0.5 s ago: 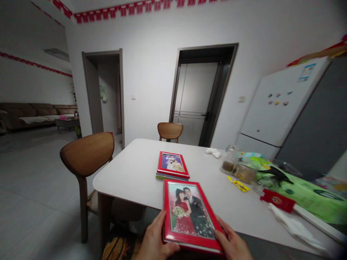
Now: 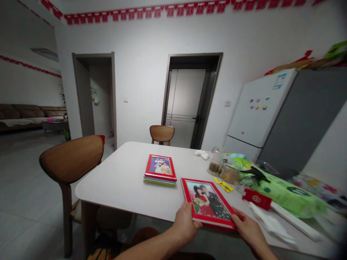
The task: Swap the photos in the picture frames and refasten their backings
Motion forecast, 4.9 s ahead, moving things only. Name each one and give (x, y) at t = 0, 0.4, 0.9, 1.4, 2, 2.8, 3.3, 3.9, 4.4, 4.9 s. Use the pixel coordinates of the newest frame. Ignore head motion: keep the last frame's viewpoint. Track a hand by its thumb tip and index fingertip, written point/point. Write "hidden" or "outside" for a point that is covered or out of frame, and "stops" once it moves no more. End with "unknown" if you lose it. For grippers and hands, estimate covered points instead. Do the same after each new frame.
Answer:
red frame with red-dress couple portrait: (207, 201) (203, 195) stops
red frame for purple wedding photo: (161, 166) (161, 166) (160, 165) (162, 172) (152, 209) (151, 209) (155, 211) stops
brown backing board with stand: hidden hidden hidden (160, 196) (150, 204) (149, 208) (152, 210) (156, 200) (148, 211) (149, 211)
left hand: (202, 226)/(199, 205) (192, 213)/(190, 197) (153, 178)/(152, 168) (159, 185)/(156, 181) (141, 204)/(142, 189) (135, 210)/(137, 193) stops
right hand: (231, 211)/(228, 208) (222, 206)/(222, 203) (172, 173)/(173, 172) unknown

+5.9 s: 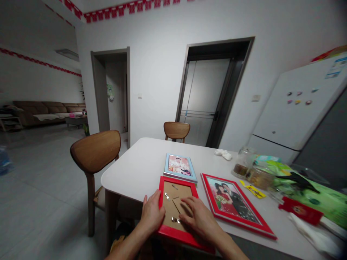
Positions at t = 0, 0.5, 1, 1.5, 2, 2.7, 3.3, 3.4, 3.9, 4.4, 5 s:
red frame for purple wedding photo: (181, 209) (180, 209) (180, 210) (183, 202) (177, 193) (182, 210) stops
brown backing board with stand: (178, 207) (177, 200) (146, 185) (137, 193) (132, 191) stops
purple wedding photo with cream back: hidden hidden (180, 208) (183, 200) (176, 190) (153, 195) (158, 201) (157, 201) (165, 181) (191, 208) (184, 205)
left hand: (161, 207)/(162, 190) (166, 202)/(166, 194) (139, 180)/(139, 184) (150, 193)/(148, 179) (190, 215)/(187, 188) (139, 201)/(137, 186) (149, 224)/(158, 203) (151, 220)/(162, 204) (157, 186)/(161, 182) (170, 223)/(165, 199) (176, 245)/(173, 219)
right hand: (182, 215)/(178, 203) (184, 207)/(179, 195) (194, 208)/(194, 198) (200, 206)/(197, 206) (194, 197)/(188, 189) (203, 215)/(205, 203) (205, 219)/(205, 211) (206, 218)/(206, 209) (182, 198)/(178, 195) (200, 197)/(193, 194) (194, 197)/(193, 197)

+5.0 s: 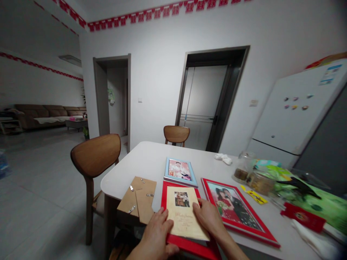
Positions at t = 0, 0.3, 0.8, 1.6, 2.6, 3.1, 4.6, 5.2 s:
brown backing board with stand: (139, 199) (139, 199) (160, 197) (181, 210) (182, 209) (183, 213) (183, 211) (191, 212)
purple wedding photo with cream back: (185, 212) (183, 214) (182, 218) hidden hidden hidden hidden hidden
left hand: (178, 254)/(174, 227) (153, 242)/(156, 209) (143, 204)/(152, 193) (187, 253)/(178, 213) (180, 253)/(176, 228) (180, 255)/(176, 223) (179, 240)/(179, 216) (189, 247)/(195, 234)
right hand: (196, 203)/(194, 203) (195, 207)/(197, 207) (169, 203)/(169, 189) (192, 231)/(186, 213) (190, 255)/(179, 231) (198, 213)/(194, 214) (185, 188)/(183, 188) (203, 189)/(199, 189)

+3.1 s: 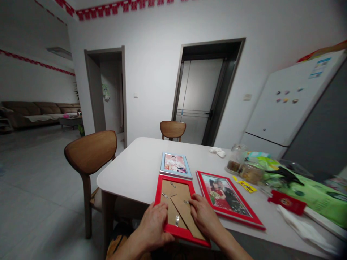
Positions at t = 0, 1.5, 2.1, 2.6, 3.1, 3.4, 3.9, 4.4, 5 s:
red frame for purple wedding photo: (178, 206) (177, 202) (182, 204) (195, 189) (232, 193) (228, 193) stops
brown backing board with stand: (177, 204) (178, 202) (185, 203) hidden hidden hidden hidden (188, 191) (176, 206)
purple wedding photo with cream back: hidden hidden hidden (197, 187) (232, 192) (228, 193) stops
light blue picture frame: (175, 164) (175, 164) (175, 164) (175, 164) (175, 164) (175, 164) (176, 163) (180, 171) (175, 207)
left hand: (174, 243)/(170, 214) (174, 229)/(173, 208) (182, 235)/(188, 223) (193, 189)/(183, 177) (219, 206)/(215, 191) (209, 201)/(202, 186) (169, 179)/(167, 167) (178, 174)/(174, 167) (158, 204)/(157, 185)
right hand: (191, 204)/(187, 205) (180, 181)/(177, 181) (196, 181)/(192, 182) (207, 200)/(200, 196) (248, 194)/(245, 197) (240, 191)/(239, 189) (187, 172)/(187, 171) (185, 170)/(184, 170) (165, 234)/(155, 217)

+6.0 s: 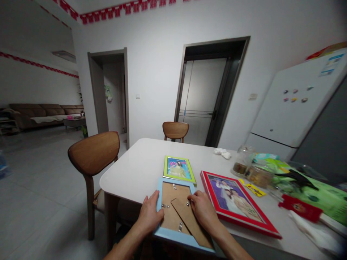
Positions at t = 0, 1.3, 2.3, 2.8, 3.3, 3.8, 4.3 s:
brown backing board with stand: (178, 209) (175, 207) (175, 204) (162, 194) (137, 195) (126, 193) (126, 193)
light blue picture frame: (179, 212) (178, 209) (178, 208) (180, 213) (178, 208) (181, 202) (182, 210)
pink wedding photo with cream back: hidden hidden hidden hidden (178, 208) (176, 190) (155, 202)
left hand: (160, 210)/(159, 191) (161, 210)/(160, 192) (159, 209)/(158, 191) (152, 187)/(153, 192) (127, 188)/(127, 182) (185, 214)/(186, 191) (137, 199)/(134, 190)
right hand: (192, 200)/(187, 201) (176, 189)/(173, 184) (182, 212)/(179, 201) (177, 197)/(175, 191) (198, 215)/(199, 203) (190, 198)/(189, 198) (200, 211)/(201, 202)

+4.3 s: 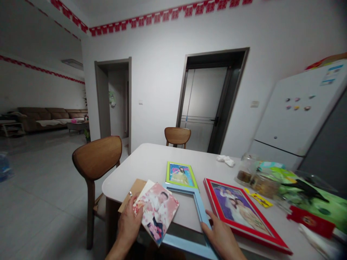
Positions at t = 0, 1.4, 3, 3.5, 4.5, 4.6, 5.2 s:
brown backing board with stand: (134, 193) (134, 193) (144, 194) (183, 212) (185, 212) (185, 212) (179, 213)
light blue picture frame: (185, 219) (185, 220) (185, 220) (185, 220) (181, 214) (181, 214) (178, 214)
pink wedding photo with cream back: (158, 210) (179, 198) (186, 215) hidden hidden hidden hidden
left hand: (140, 206)/(137, 196) (166, 204)/(169, 202) (133, 208)/(141, 198) (176, 220)/(181, 211) (176, 253)/(174, 230) (177, 253)/(174, 232) (176, 251)/(173, 229)
right hand: (204, 221)/(205, 211) (193, 201)/(187, 197) unknown

